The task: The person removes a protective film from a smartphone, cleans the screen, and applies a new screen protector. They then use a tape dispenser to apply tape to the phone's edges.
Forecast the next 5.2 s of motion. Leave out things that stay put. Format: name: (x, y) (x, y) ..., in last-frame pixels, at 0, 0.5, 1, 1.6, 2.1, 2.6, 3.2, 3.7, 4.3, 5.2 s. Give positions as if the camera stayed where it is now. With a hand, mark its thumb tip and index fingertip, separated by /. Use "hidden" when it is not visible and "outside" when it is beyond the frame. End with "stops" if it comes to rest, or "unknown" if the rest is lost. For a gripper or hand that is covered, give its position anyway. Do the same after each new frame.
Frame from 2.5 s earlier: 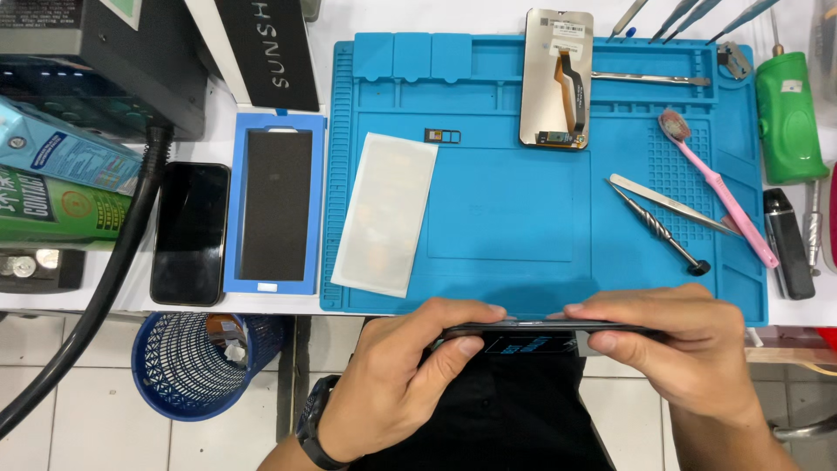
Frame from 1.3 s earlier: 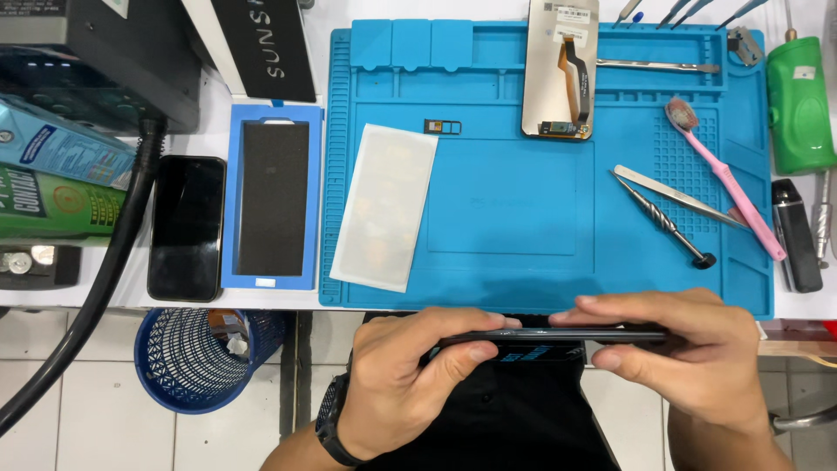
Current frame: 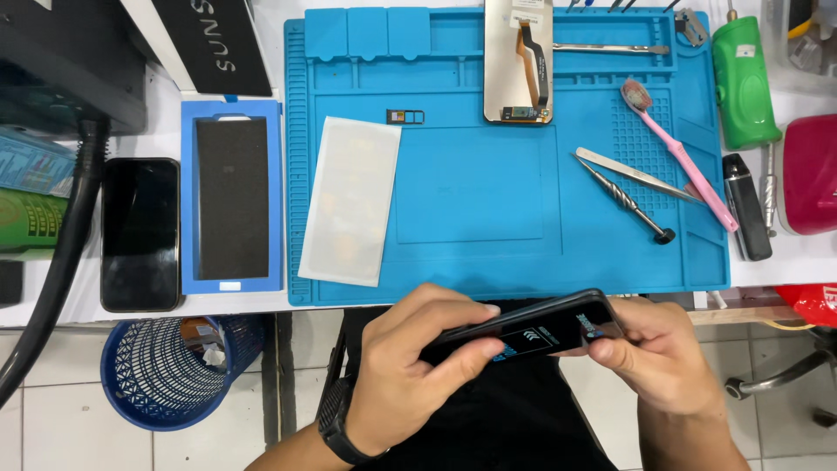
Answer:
black smartphone: (521, 330) (516, 353) (514, 355) (539, 350) (544, 373) (524, 360) (519, 371) (498, 340) (506, 345) (487, 265)
protective film printed BEST QUALITY: (523, 338) hidden hidden hidden hidden (522, 373) hidden hidden hidden hidden
left hand: (499, 342)/(489, 311) (506, 364)/(509, 344) (501, 368)/(502, 345) (538, 356)/(538, 343) (536, 385)/(531, 373) (518, 373)/(509, 329) (524, 370)/(519, 356) (497, 345)/(488, 318) (507, 350)/(503, 336) (485, 271)/(480, 253)
right hand: (595, 346)/(588, 345) (532, 368)/(523, 345) (565, 372)/(563, 338) (570, 377)/(557, 336) (550, 381)/(541, 373) (566, 364)/(558, 327) (544, 377)/(537, 352) (534, 353)/(545, 335) (525, 362)/(521, 336) (506, 271)/(500, 249)

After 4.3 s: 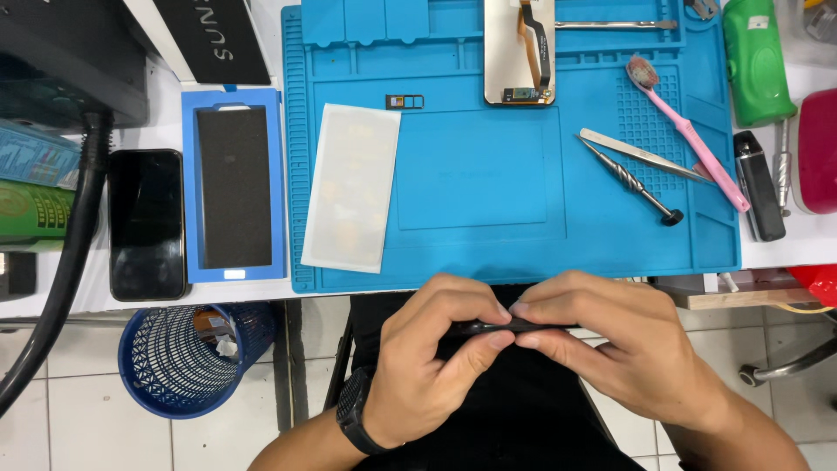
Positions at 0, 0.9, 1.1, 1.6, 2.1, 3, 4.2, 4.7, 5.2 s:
black smartphone: (504, 328) (483, 248) (481, 250) (478, 249) (479, 232) (525, 209) (518, 326) (526, 313) (532, 290)
left hand: (504, 333)/(500, 319) (480, 254)/(476, 236) (478, 254)/(475, 238) (474, 250)/(476, 238) (463, 236)/(462, 225) (428, 227)/(431, 219) (519, 330)/(524, 302) (516, 322)/(503, 303) (519, 300)/(507, 287)
right hand: (524, 345)/(519, 319) (502, 253)/(497, 232) (495, 251)/(493, 239) (489, 246)/(490, 240) (502, 252)/(498, 220) (613, 225)/(593, 200) (554, 336)/(560, 308) (571, 322)/(570, 298) (584, 307)/(599, 269)

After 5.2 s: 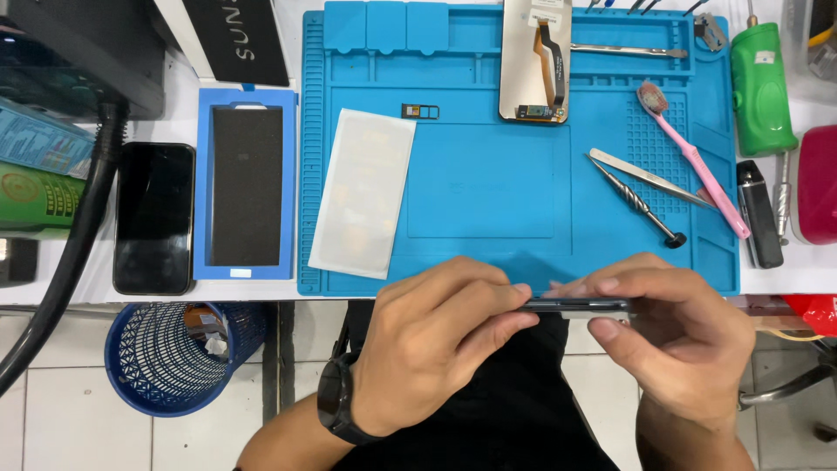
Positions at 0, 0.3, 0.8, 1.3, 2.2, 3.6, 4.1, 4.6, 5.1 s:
black smartphone: (543, 306) (567, 304) (552, 284) (545, 304) (566, 284) (523, 260) (524, 295) (592, 251) (604, 258)
SIM card tray: (420, 111) (420, 111) (420, 111) (420, 111) (420, 111) (420, 111) (420, 111) (418, 116) (548, 237)
protective film printed BEST QUALITY: hidden hidden hidden hidden hidden (520, 264) (521, 298) (595, 251) (609, 258)
left hand: (533, 315)/(521, 302) (552, 292)/(537, 309) (542, 285)/(528, 286) (532, 322)/(522, 303) (532, 300)/(517, 266) (487, 255)/(467, 232) (530, 275)/(525, 221) (398, 111)/(394, 108) (523, 235)/(523, 236)
right hand: (591, 325)/(608, 288) (561, 313)/(568, 292) (578, 296)/(590, 284) (622, 313)/(631, 294) (577, 288)/(577, 268) (581, 264)/(607, 225) (536, 315)/(502, 289) (666, 240)/(565, 219) (678, 241)/(579, 239)

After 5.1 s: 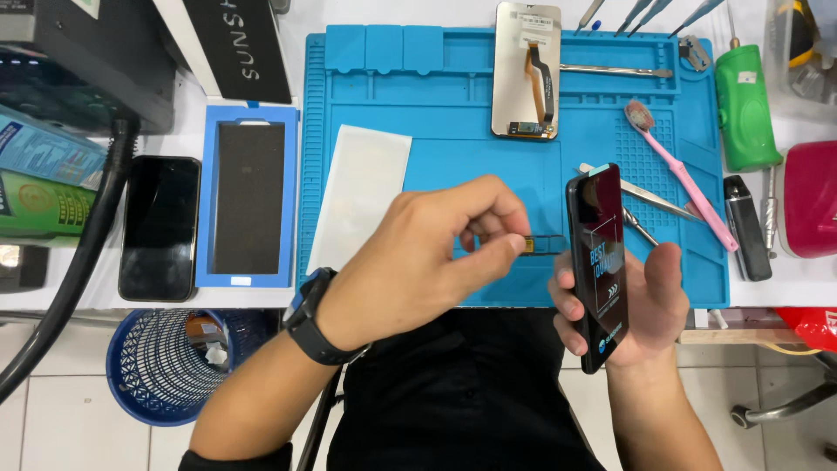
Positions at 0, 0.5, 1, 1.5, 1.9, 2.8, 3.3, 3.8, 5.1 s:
black smartphone: (599, 267) (593, 269) (570, 273) (556, 292) (516, 261) (497, 251) (504, 251) stops
protective film printed BEST QUALITY: (603, 267) (598, 266) (570, 274) (559, 292) (513, 262) (441, 252) (521, 257) (744, 387) (195, 388)
left hand: (517, 242)/(517, 243) (514, 233)/(516, 233) (501, 243)/(499, 248) (512, 270)/(529, 220) (459, 304)/(456, 194) (431, 309)/(401, 207) (406, 303)/(396, 229) (473, 397)/(482, 365) (192, 380)/(195, 387)
right hand: (670, 250)/(574, 248) (664, 258)/(565, 246) (612, 311)/(546, 234) (631, 299)/(503, 256) (545, 245)/(522, 264) (440, 249)/(416, 244) (553, 264)/(541, 259) (820, 460)/(782, 425) (480, 361)/(477, 350)

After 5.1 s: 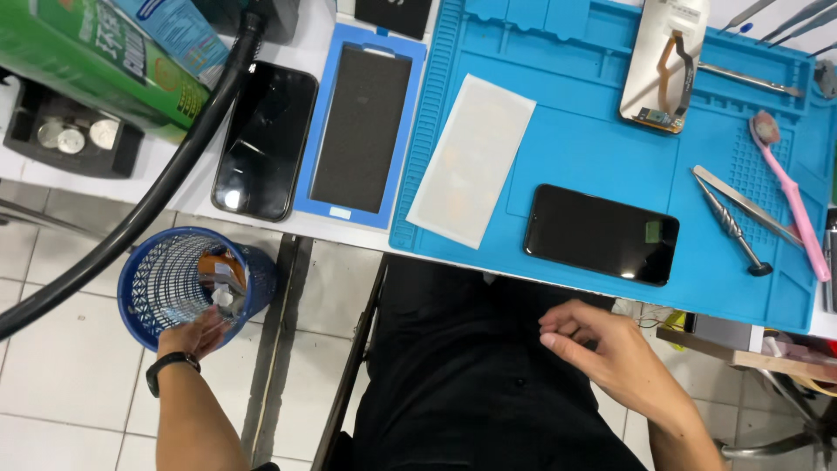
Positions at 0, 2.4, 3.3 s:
white paper sleeve: (471, 161) (471, 161) (505, 138)
left hand: (217, 310)/(217, 318) (746, 360)/(734, 415) (498, 121)/outside
right hand: (545, 338)/(538, 329) (578, 273)/(579, 265) (553, 368)/(529, 347)

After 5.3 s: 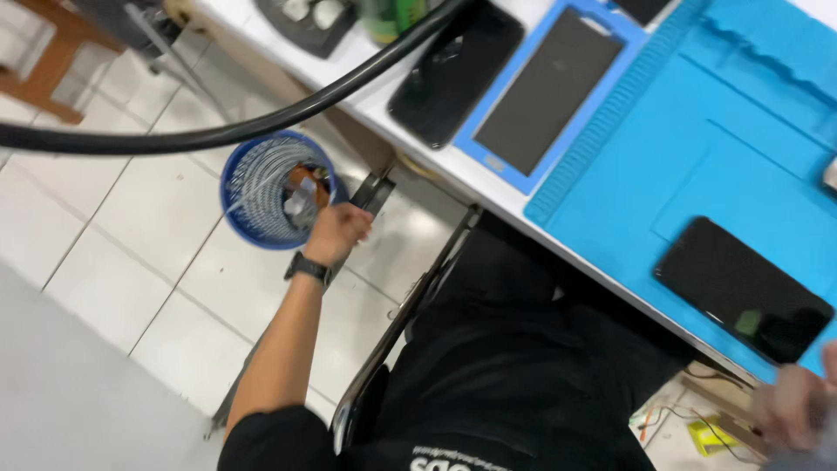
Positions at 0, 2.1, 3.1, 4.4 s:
black-rimmed glass screen protector: hidden outside (767, 284) (832, 247)
black and yellow ESD backing sheet: hidden (760, 20) (718, 41) (718, 41)
left hand: (361, 223)/(367, 225) (726, 1)/(699, 17) (818, 301)/(783, 232) (808, 209)/outside

